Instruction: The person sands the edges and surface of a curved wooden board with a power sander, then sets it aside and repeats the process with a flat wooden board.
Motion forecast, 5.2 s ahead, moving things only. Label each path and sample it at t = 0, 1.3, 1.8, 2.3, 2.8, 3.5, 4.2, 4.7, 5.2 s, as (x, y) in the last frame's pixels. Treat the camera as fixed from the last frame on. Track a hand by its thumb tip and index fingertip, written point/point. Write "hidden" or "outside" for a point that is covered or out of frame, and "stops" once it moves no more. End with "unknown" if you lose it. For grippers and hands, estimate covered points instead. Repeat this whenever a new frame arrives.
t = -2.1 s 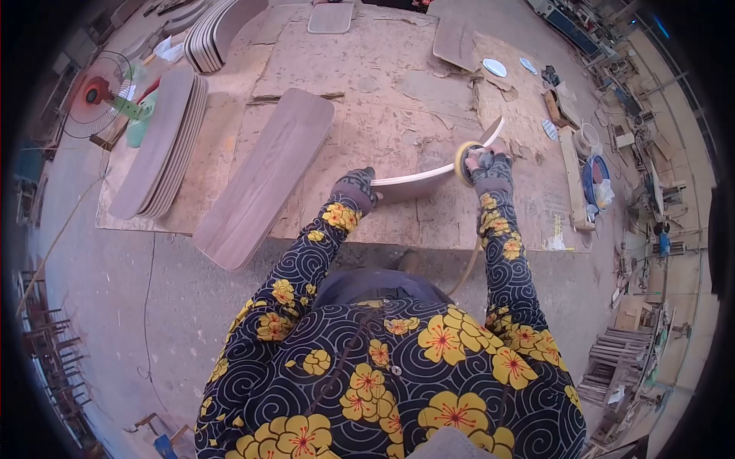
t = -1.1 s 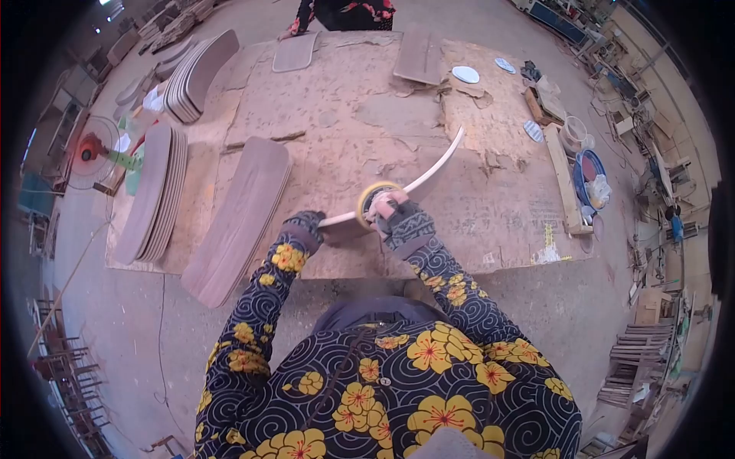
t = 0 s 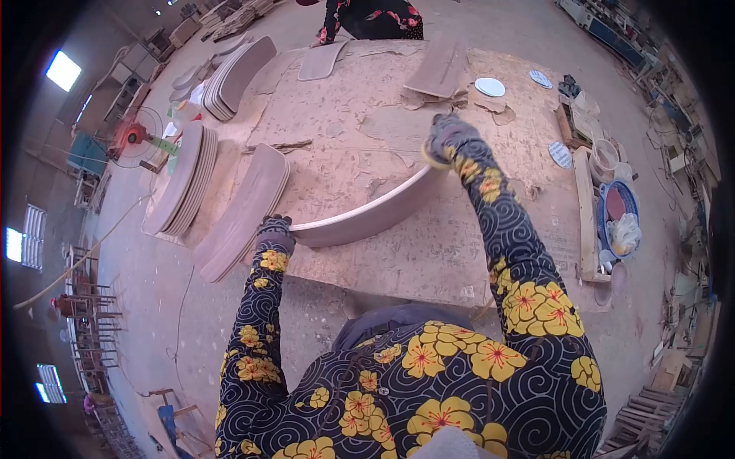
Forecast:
curved wooden board: (370, 217) (349, 250) (329, 246) (324, 257) (322, 257) (324, 254) (351, 261) (389, 253) (396, 262)
yellow-pad power sander: (441, 149) (441, 244) (408, 266) (364, 268) (326, 270) (368, 264) (442, 279) (469, 367) (451, 336)
left hand: (291, 236)/(288, 223) (324, 253)/(325, 239) (316, 249)/(320, 229) (311, 259)/(314, 246) (312, 258)/(314, 244) (313, 257)/(315, 242) (314, 254)/(315, 238) (375, 245)/(383, 232) (401, 293)/(416, 281)
right hand: (433, 134)/(437, 125) (435, 244)/(449, 229) (402, 268)/(426, 263) (359, 269)/(367, 254) (321, 266)/(344, 260) (362, 260)/(384, 251) (436, 277)/(452, 270) (473, 365)/(487, 369) (459, 338)/(464, 338)

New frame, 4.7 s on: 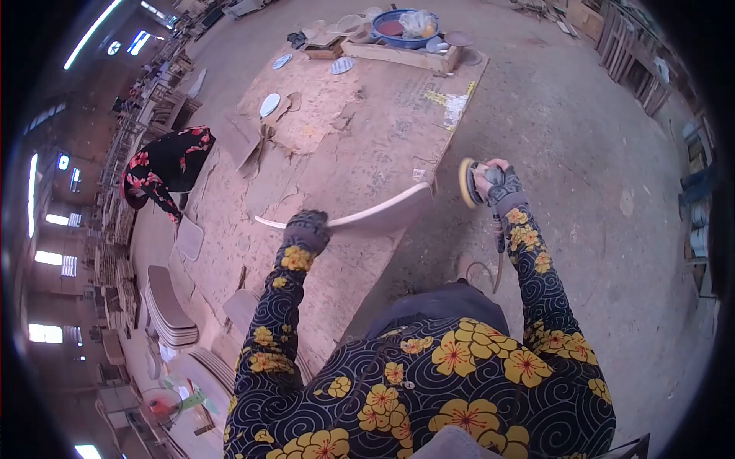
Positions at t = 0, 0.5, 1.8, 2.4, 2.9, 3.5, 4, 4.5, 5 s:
curved wooden board: (345, 225) (353, 221) (386, 209) (384, 202) (384, 201) (383, 200) (369, 195) (369, 195) (383, 197)
yellow-pad power sander: (478, 182) (438, 190) (448, 210) (445, 191) (447, 197) (443, 203) (440, 179) (437, 180) (448, 208)
left hand: (331, 233)/(324, 222) (383, 227)/(380, 211) (392, 213)/(389, 206) (392, 211)/(386, 200) (395, 212)/(389, 197) (392, 210)/(387, 195) stops
right hand: (474, 176)/(486, 165) (439, 181)/(446, 180) (449, 197)/(454, 197) (448, 183)/(452, 179) (451, 186)/(457, 186) (448, 191)/(454, 191) (434, 181)/(448, 167) (432, 187)/(444, 171) (455, 196)/(459, 197)

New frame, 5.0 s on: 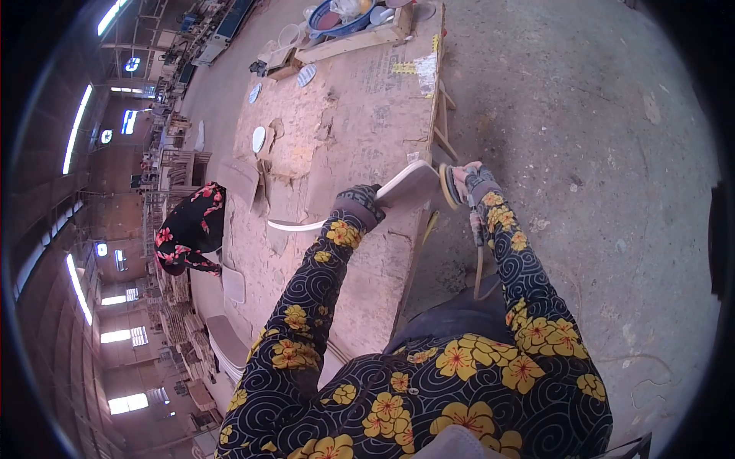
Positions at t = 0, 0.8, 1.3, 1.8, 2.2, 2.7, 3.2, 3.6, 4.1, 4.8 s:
curved wooden board: (373, 201) (358, 206) (370, 208) (354, 216) (357, 214) (365, 214) (363, 215) (376, 213) stops
yellow-pad power sander: (455, 185) (429, 163) (458, 181) (422, 167) (408, 179) (451, 175) (422, 167) (449, 176) (451, 180) (455, 185)
left hand: (386, 207)/(377, 192) (384, 208)/(378, 193) (385, 211)/(378, 199) (385, 213)/(378, 202) stops
right hand: (457, 169)/(463, 168) (431, 166)/(442, 144) (457, 171)/(467, 165) (415, 168)/(416, 140) (406, 178)/(401, 155) (445, 166)/(449, 157) (414, 160)/(416, 141) (444, 166)/(448, 161) unknown

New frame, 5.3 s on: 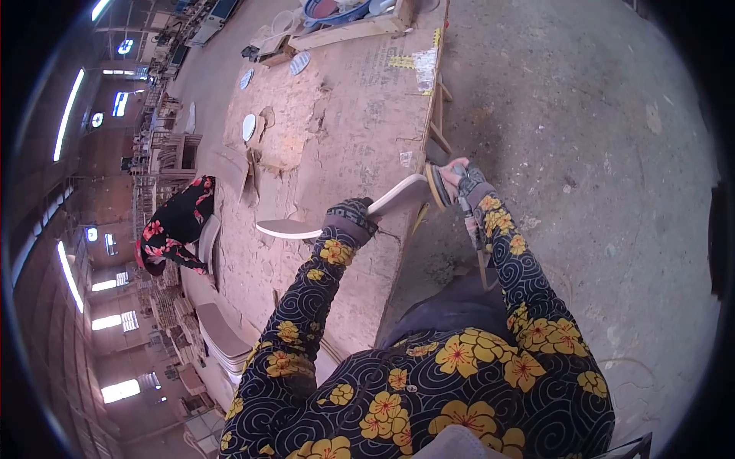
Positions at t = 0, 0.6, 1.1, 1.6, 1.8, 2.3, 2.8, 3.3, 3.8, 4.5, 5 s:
curved wooden board: (362, 215) (348, 221) (341, 225) (327, 227) (329, 229) (328, 233) (330, 237) (323, 231) (330, 216) (339, 242) (340, 238)
yellow-pad power sander: (443, 185) (448, 179) (448, 181) (388, 195) (429, 176) (424, 169) (391, 186) (400, 152) (366, 107) (320, 221) (329, 144)
left hand: (379, 217)/(370, 207) (374, 219)/(368, 207) (372, 219)/(370, 202) (367, 221)/(368, 202) (363, 221)/(367, 205) (361, 228)/(358, 211) (361, 227)/(360, 213) (354, 214)/(348, 200) (324, 236)/(309, 232) (328, 279)/(313, 281) (329, 281)/(314, 282)
right hand: (441, 173)/(448, 167) (439, 162)/(443, 160) (440, 166)/(448, 159) (388, 205)/(394, 179) (417, 174)/(430, 155) (411, 167)/(428, 147) (370, 190)/(386, 161) (391, 156)/(392, 130) (360, 113)/(357, 82) (328, 227)/(315, 218) (326, 148)/(324, 134)

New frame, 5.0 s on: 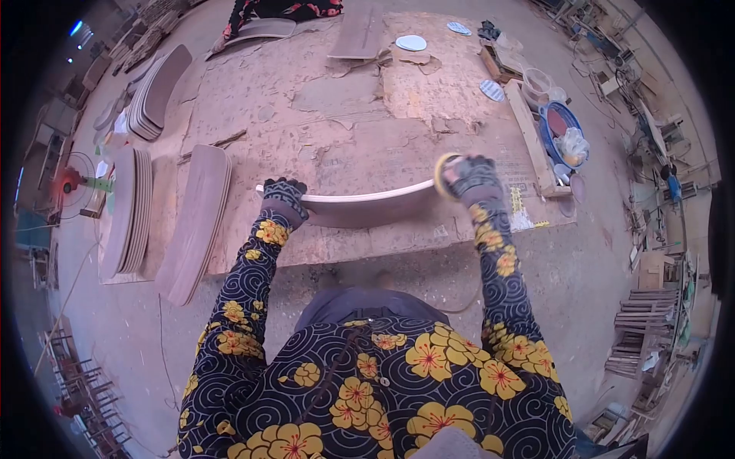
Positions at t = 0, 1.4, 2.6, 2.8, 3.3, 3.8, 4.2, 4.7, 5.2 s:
curved wooden board: (358, 207) (339, 214) (343, 207) (343, 206) (361, 201) (374, 213) (369, 206) (325, 187) (329, 190)
yellow-pad power sander: (454, 177) (308, 213) (454, 188) (362, 191) (416, 180) (493, 190) (486, 239) (498, 222) (431, 192)
left hand: (309, 213)/(298, 195) (282, 216)/(279, 201) (282, 205)/(289, 185) (279, 200)/(285, 180) (282, 199)/(281, 181) (300, 213)/(294, 194) (414, 203)/(408, 182) (286, 189)/(293, 199) (284, 206)/(305, 207)
right hand: (451, 177)/(460, 168) (305, 208)/(318, 194) (446, 184)/(466, 174) (363, 205)/(363, 189) (409, 192)/(428, 176) (485, 199)/(491, 189) (487, 239)/(505, 229) (495, 223)/(515, 212) (430, 200)/(449, 174)

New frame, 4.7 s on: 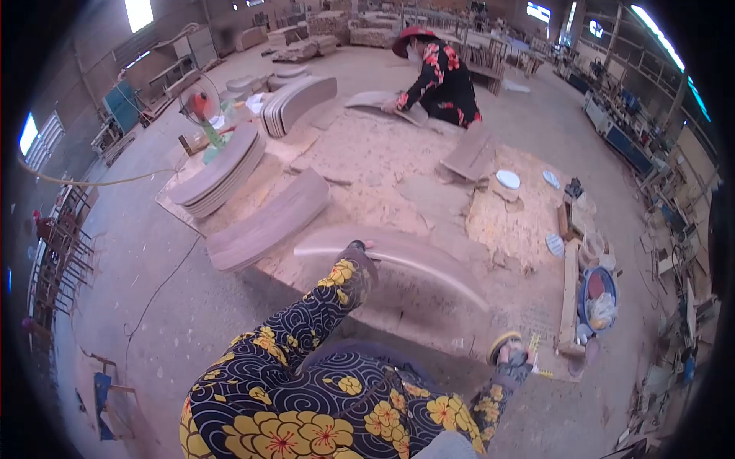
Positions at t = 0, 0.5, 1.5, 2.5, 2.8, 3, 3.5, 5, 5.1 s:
curved wooden board: (394, 258) (393, 264) (399, 262) (366, 253) (354, 259) (352, 260) (378, 264) (378, 271) (373, 270)
yellow-pad power sander: (508, 350) (467, 300) (477, 267) (358, 249) (411, 261) (403, 263) (430, 271) (431, 282) (393, 265)
left hand: (367, 242)/(366, 253) (354, 255)/(368, 267) (340, 277)/(341, 268) (319, 271)/(327, 265) (299, 270)/(308, 258) (304, 270)/(311, 262) (322, 269)/(330, 260) stops
right hand: (505, 349)/(526, 347) (463, 306)/(487, 293) (474, 256)/(485, 258) (349, 243)/(365, 239) (403, 251)/(420, 252) (396, 255)/(409, 257) (426, 265)/(449, 259) (433, 266)/(451, 273) (391, 261)/(407, 262)

